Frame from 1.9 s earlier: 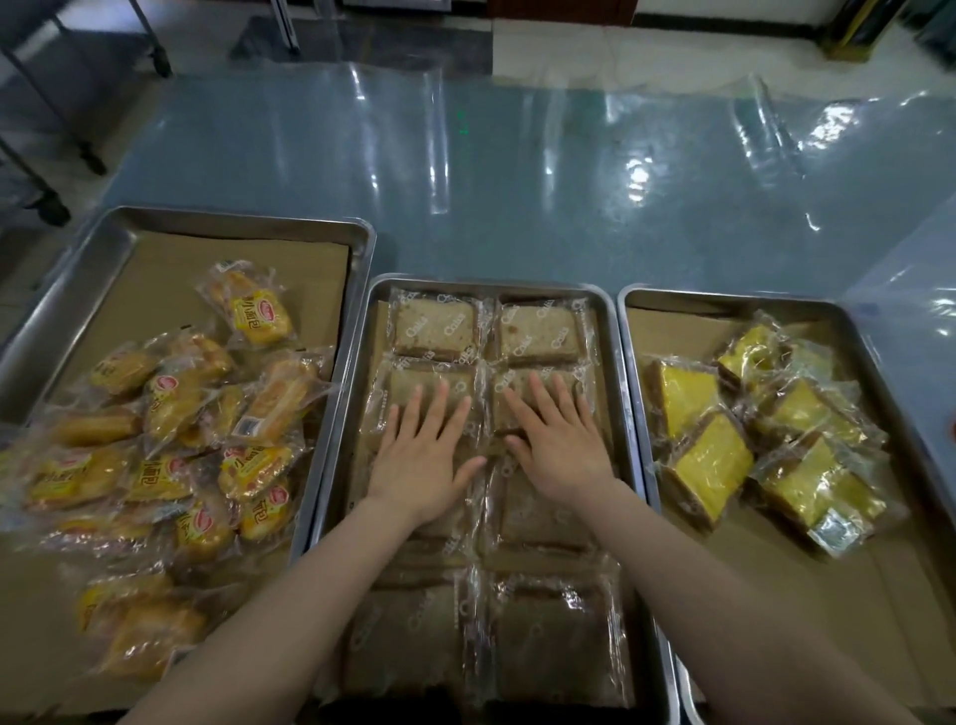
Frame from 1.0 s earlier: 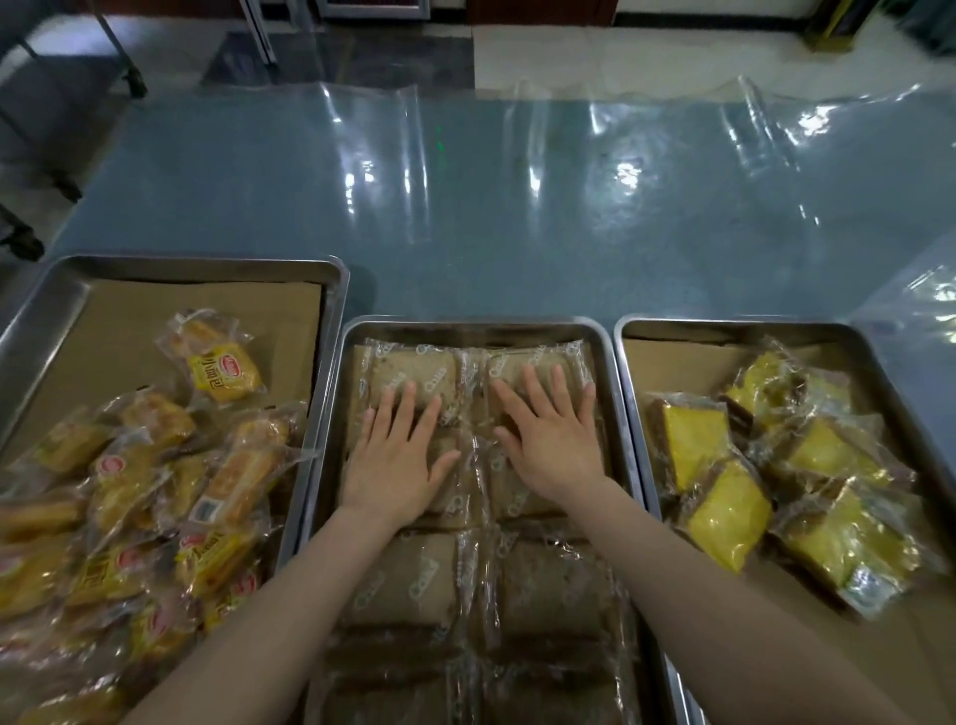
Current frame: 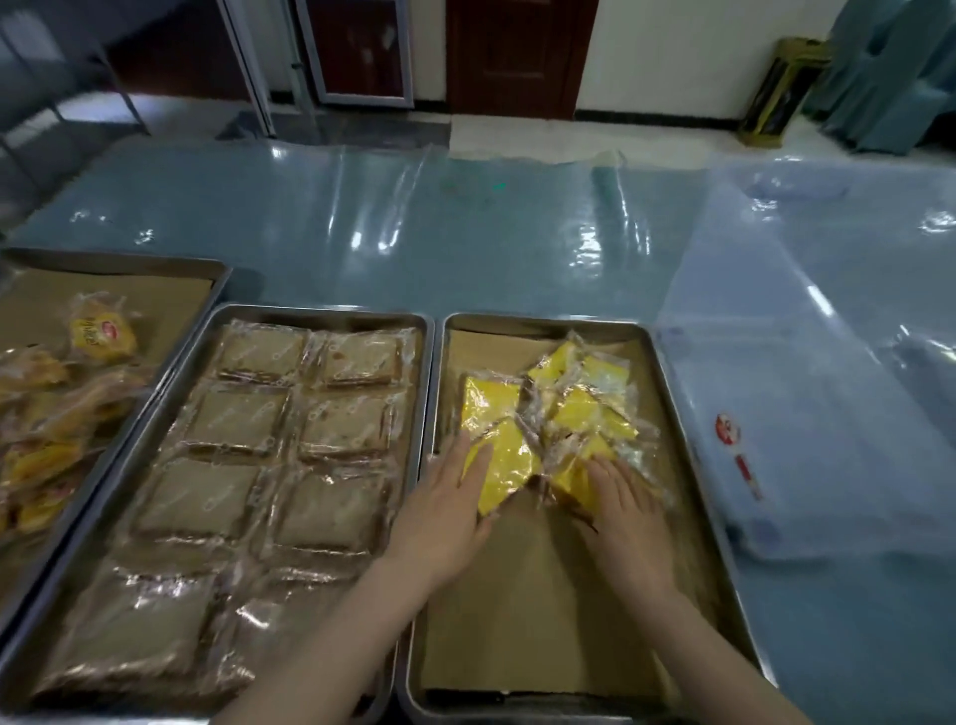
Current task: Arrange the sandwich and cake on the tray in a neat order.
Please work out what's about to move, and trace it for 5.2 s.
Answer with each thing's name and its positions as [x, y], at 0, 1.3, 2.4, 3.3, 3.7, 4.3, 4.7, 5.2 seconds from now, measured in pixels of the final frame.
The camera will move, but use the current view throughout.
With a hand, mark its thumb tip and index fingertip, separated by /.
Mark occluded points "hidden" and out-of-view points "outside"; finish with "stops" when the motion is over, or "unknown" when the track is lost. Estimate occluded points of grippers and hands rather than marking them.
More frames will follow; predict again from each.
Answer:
wrapped yellow cake slice: [502, 463] [490, 564] [486, 633] stops
wrapped yellow cake slice: [586, 471] [597, 569] [638, 630] stops
wrapped yellow cake slice: [490, 404] [490, 404] [490, 404] [492, 447] [500, 484] [494, 516] [499, 524] [504, 529]
wrapped yellow cake slice: [627, 466] [627, 466] [593, 497] [599, 476] [629, 459] [614, 508] [620, 524] [615, 530]
wrapped yellow cake slice: [580, 411] [580, 411] [580, 411] [580, 411] [580, 411] [580, 411] [580, 411] [594, 425]
left hand: [496, 502]/[485, 431] [530, 584]/[520, 522] [513, 549]/[515, 484] [524, 487]/[497, 471] [473, 534]/[517, 465] [537, 519]/[532, 466] [558, 551]/[540, 479] [554, 506]/[530, 441]
right hand: [577, 521]/[585, 460] [586, 552]/[571, 504] [572, 513]/[570, 463] [577, 491]/[587, 473] [608, 451]/[614, 445] [581, 509]/[582, 456] [574, 545]/[574, 483] [575, 449]/[578, 402]

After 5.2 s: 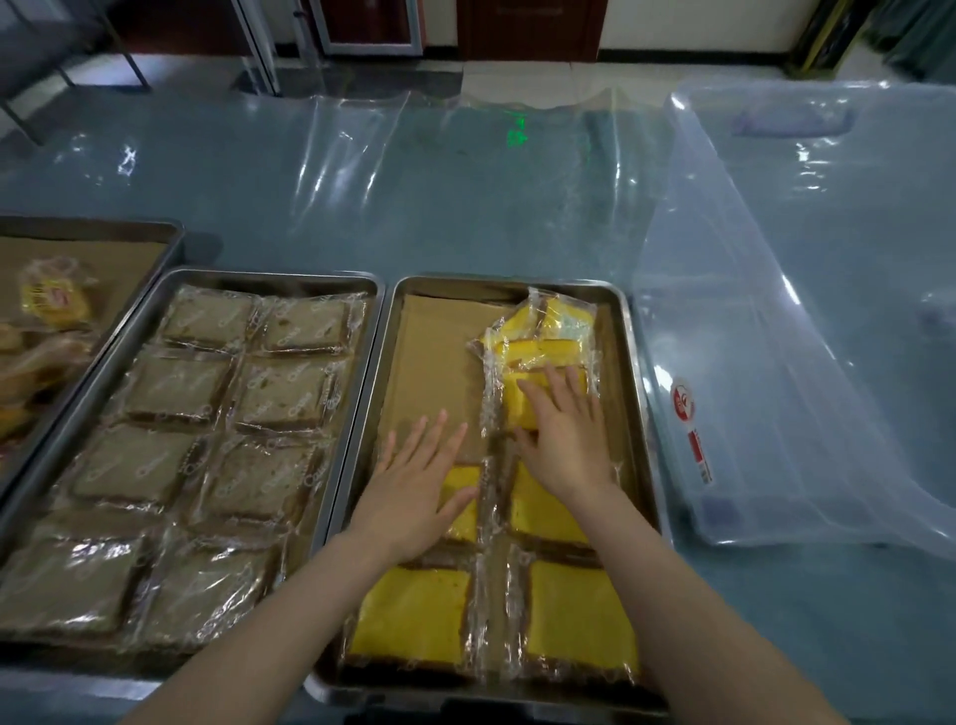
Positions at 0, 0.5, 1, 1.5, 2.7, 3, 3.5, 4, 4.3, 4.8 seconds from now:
wrapped yellow cake slice: [542, 398] [445, 408] stops
wrapped yellow cake slice: [541, 354] [541, 354] [562, 404] stops
wrapped yellow cake slice: [511, 327] [511, 327] [511, 327] [515, 330] [460, 337] stops
wrapped yellow cake slice: [566, 321] [566, 321] [566, 321] [566, 321] [539, 291] [545, 305] [553, 327] [554, 334] [554, 334] [561, 343]
left hand: [476, 484]/[460, 414] [433, 428]/[428, 368] [481, 443]/[473, 386] [457, 407]/[444, 348] [469, 353]/[467, 318] [479, 374]/[471, 323] [478, 379]/[472, 327] [489, 346]/[482, 321] [498, 346]/[492, 311] [507, 353]/[492, 305]
right hand: [516, 423]/[522, 373] [469, 385]/[463, 354] [518, 426]/[522, 376] [501, 338]/[524, 319] [554, 304]/[529, 289] [571, 285]/[561, 274] [544, 306]/[555, 265] [512, 340]/[522, 316] [508, 344]/[518, 306] [509, 353]/[523, 313]

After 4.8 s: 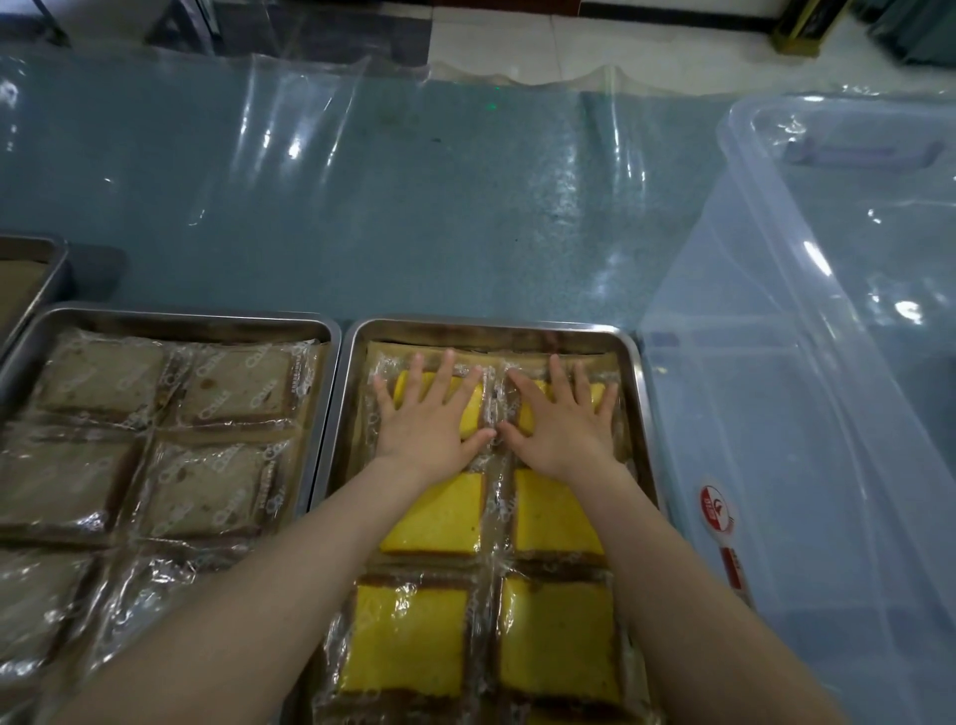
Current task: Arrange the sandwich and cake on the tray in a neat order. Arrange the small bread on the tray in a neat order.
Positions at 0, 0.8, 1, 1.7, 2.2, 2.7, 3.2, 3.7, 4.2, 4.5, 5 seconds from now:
left hand: [495, 422]/[476, 357] [493, 485]/[467, 403] [493, 483]/[468, 400] [479, 511]/[460, 436] [463, 609]/[436, 505] [480, 663]/[446, 545] outside/[426, 677] outside outside outside outside
right hand: [498, 419]/[513, 363] [507, 455]/[536, 389] [507, 452]/[534, 385] [516, 479]/[535, 418] [535, 565]/[563, 485] [539, 633]/[557, 538] outside/[546, 680] outside/[354, 667] outside outside outside

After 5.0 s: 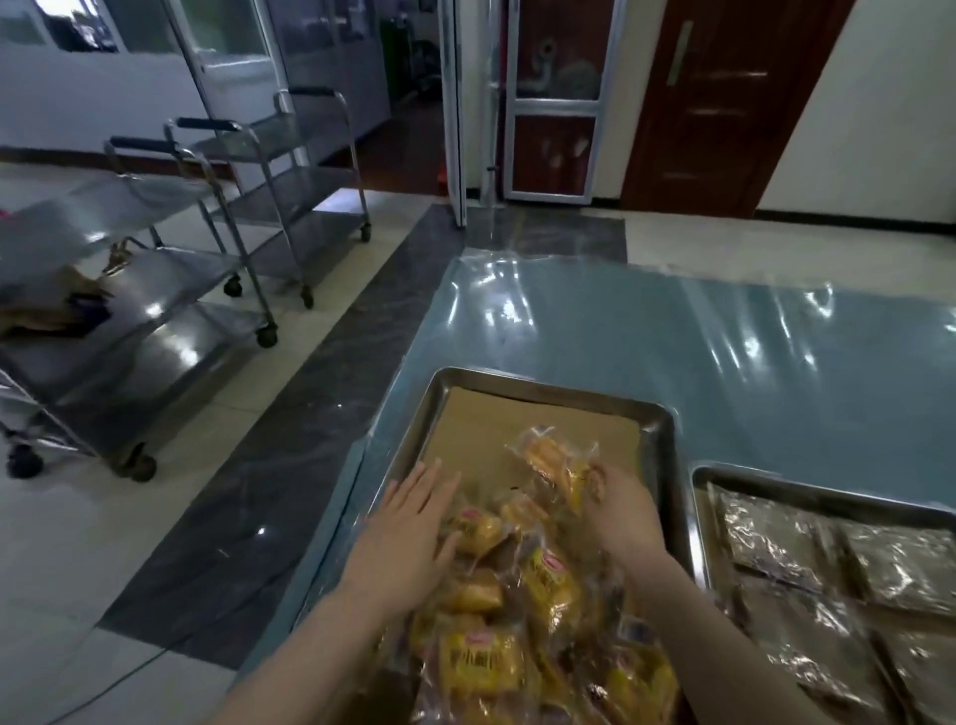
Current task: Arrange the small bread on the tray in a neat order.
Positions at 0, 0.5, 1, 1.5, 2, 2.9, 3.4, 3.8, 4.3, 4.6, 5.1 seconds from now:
small wrapped bread: [544, 454] [548, 453] [515, 432] [494, 433] [494, 428] [484, 433] [482, 426] [475, 415] [466, 407] stops
small wrapped bread: [578, 481] [560, 481] [587, 473] [585, 471] [585, 470] [594, 463] [583, 443] [580, 463] [560, 434] [536, 413] [534, 417]
left hand: [463, 520]/[459, 460] [529, 474]/[557, 426] [513, 435]/[506, 436] [489, 420]/[476, 409] [519, 459]/[531, 428] [509, 469]/[506, 418] [503, 451]/[496, 412] [502, 449]/[489, 398] [493, 452]/[502, 424] [489, 447]/[499, 417] [480, 483]/[489, 436]
right hand: [584, 486]/[577, 466] [554, 493]/[561, 439] [573, 493]/[572, 451] [571, 495]/[572, 450] [568, 496]/[570, 451] [516, 431]/[518, 442] [555, 430]/[565, 415] [561, 470]/[583, 449] [529, 480]/[534, 435] [508, 459]/[509, 419] [506, 512]/[524, 487]

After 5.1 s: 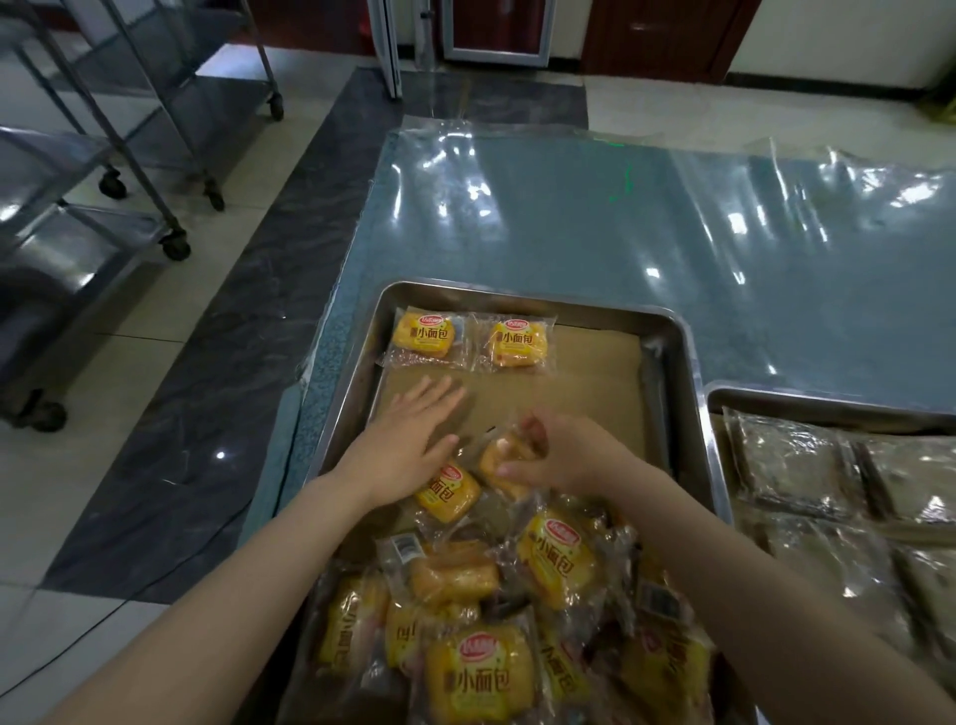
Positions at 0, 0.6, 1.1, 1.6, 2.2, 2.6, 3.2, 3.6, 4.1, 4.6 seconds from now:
small wrapped bread: [508, 462] [551, 452] [561, 442] [589, 395] [612, 358] stops
small wrapped bread: [445, 490] [438, 464] [433, 453] [430, 434] [429, 416] [428, 414] [415, 407] [423, 404] [424, 416] [424, 416]
small wrapped bread: [557, 553] [557, 553] [557, 553] [557, 553] [557, 553] [557, 553] [557, 553] [557, 553] [537, 470] [526, 439]
small wrapped bread: [454, 576] [454, 576] [454, 576] [454, 576] [454, 576] [454, 576] [454, 576] [454, 576] [438, 537] [432, 537]
left hand: [458, 434]/[464, 375] [444, 457]/[435, 404] [459, 455]/[466, 413] [462, 443]/[460, 390] [456, 419]/[447, 361] [465, 465]/[467, 404] [452, 472]/[426, 396] [458, 458]/[439, 389] [463, 555]/[455, 474] [453, 560]/[445, 475]
right hand: [494, 468]/[511, 430] [548, 467]/[533, 439] [572, 456]/[567, 426] [598, 419]/[568, 376] [569, 390]/[578, 350] [564, 405]/[577, 349] [452, 398]/[455, 390] [474, 398]/[471, 384] [520, 496]/[528, 417] [500, 478]/[512, 402]

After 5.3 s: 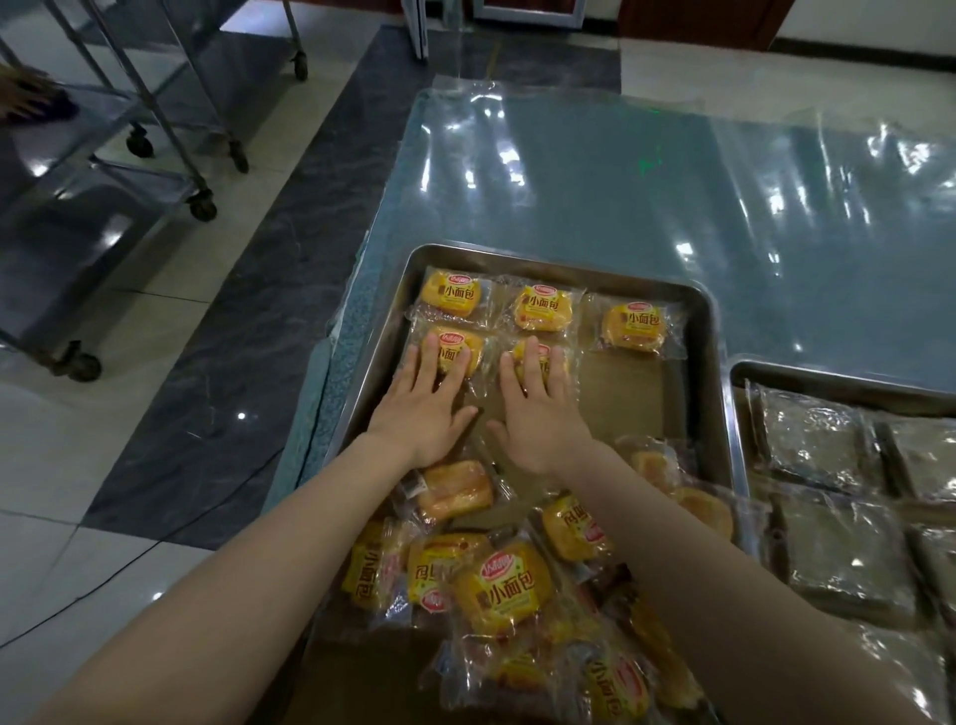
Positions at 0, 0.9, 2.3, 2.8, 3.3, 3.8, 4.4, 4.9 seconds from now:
small wrapped bread: [575, 526] [596, 502] [631, 397] [632, 392] [637, 398] stops
small wrapped bread: [454, 490] [456, 513] [453, 437] [458, 449] [444, 441] [427, 426] [421, 435] [421, 432]
small wrapped bread: hidden [592, 530] [592, 530] [592, 530] [592, 530] [592, 530] [575, 487] [554, 443]
small wrapped bread: [503, 584] [503, 584] [503, 584] [503, 584] [503, 584] [503, 584] [486, 567] [484, 523]
left hand: [476, 403]/[463, 343] [473, 558]/[482, 470] [449, 402]/[454, 374] [458, 462]/[455, 412] [462, 483]/[471, 426] [467, 470]/[445, 402] [442, 532]/[434, 460] [445, 491]/[451, 428]
right hand: [487, 414]/[507, 348] [572, 530]/[576, 450] [598, 404]/[640, 352] [581, 431]/[597, 371] [590, 431]/[615, 382] [601, 416]/[610, 387] [575, 456]/[608, 440] [555, 473]/[551, 423]

